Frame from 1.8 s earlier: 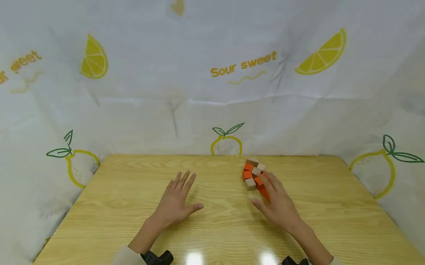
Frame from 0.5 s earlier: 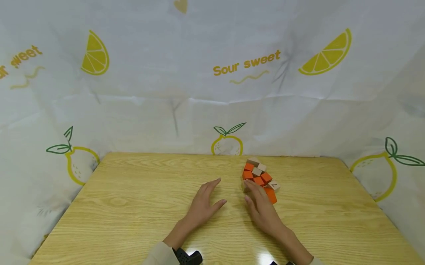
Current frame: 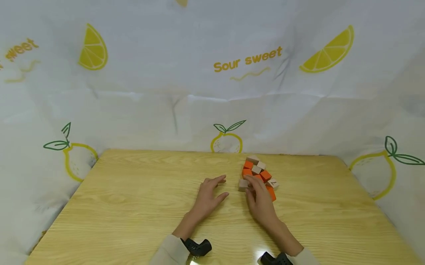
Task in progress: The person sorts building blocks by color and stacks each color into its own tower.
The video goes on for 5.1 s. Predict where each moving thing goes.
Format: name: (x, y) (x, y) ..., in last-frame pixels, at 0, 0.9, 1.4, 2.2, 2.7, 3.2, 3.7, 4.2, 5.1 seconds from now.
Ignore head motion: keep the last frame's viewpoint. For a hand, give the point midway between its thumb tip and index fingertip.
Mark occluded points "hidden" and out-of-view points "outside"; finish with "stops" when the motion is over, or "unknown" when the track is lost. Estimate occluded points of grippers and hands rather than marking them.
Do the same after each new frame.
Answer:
plain wooden cube: (244, 185) (231, 188) (226, 192) (213, 192) (208, 191) stops
left hand: (232, 185) (234, 189) (230, 192) (216, 193) (211, 192) stops
right hand: (250, 185) (241, 189) (234, 193) (221, 194) (216, 192) (217, 192) (217, 192) (219, 190) (247, 180)

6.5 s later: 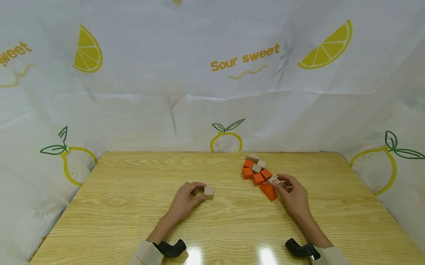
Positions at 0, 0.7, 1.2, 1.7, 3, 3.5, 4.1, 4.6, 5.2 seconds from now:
wooden cube marked 7: (274, 180) (275, 180) (275, 181) (276, 180) (253, 179) (240, 185) (229, 190) (222, 192) (219, 192)
right hand: (281, 180) (283, 180) (284, 182) (284, 181) (261, 181) (248, 186) (237, 190) (229, 193) (225, 193)

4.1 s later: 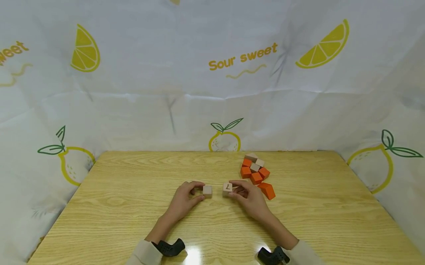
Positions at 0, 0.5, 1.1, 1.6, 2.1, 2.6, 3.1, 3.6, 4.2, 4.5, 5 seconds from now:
wooden cube marked 7: (228, 189) (221, 191) (217, 191) stops
right hand: (235, 189) (227, 192) (223, 192) (223, 193) (223, 192) (223, 192) (224, 190) (230, 183) (249, 172) (258, 168) (260, 166)

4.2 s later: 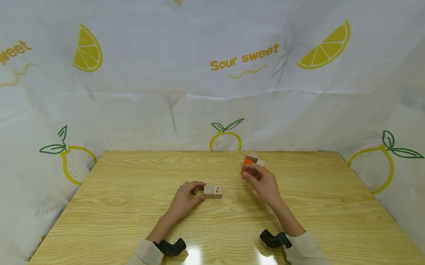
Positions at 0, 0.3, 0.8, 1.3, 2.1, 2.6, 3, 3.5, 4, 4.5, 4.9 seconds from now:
plain wooden cube: (256, 168) (256, 168) (255, 167) (255, 168) (256, 170) (256, 169) (256, 168) (252, 166) (239, 171) (228, 177) (220, 181)
right hand: (250, 172) (259, 168) (260, 166) (260, 167) (263, 169) (262, 169) (262, 167) (258, 166) (246, 170) (234, 175) (227, 180)

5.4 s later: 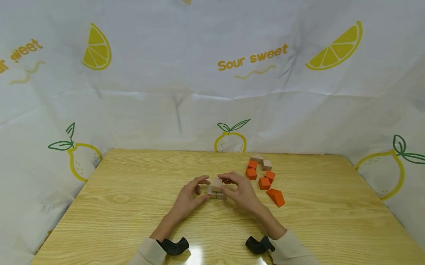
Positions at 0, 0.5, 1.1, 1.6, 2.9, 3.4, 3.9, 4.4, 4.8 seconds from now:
right hand: (223, 184) (219, 185) (219, 185) (219, 186) (250, 163) (268, 159) (276, 161) (279, 163) (279, 164)

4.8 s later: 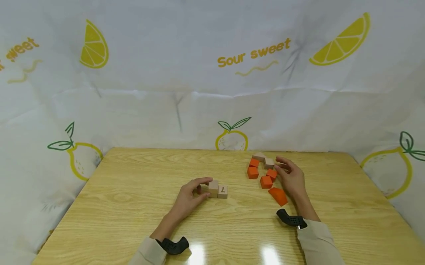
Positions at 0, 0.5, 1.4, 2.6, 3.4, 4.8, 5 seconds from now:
plain wooden cube: (269, 163) (269, 163) (268, 164) (273, 163) (267, 158) (234, 178) (230, 181)
right hand: (282, 162) (278, 163) (277, 162) (282, 161) (276, 157) (241, 179) (238, 181)

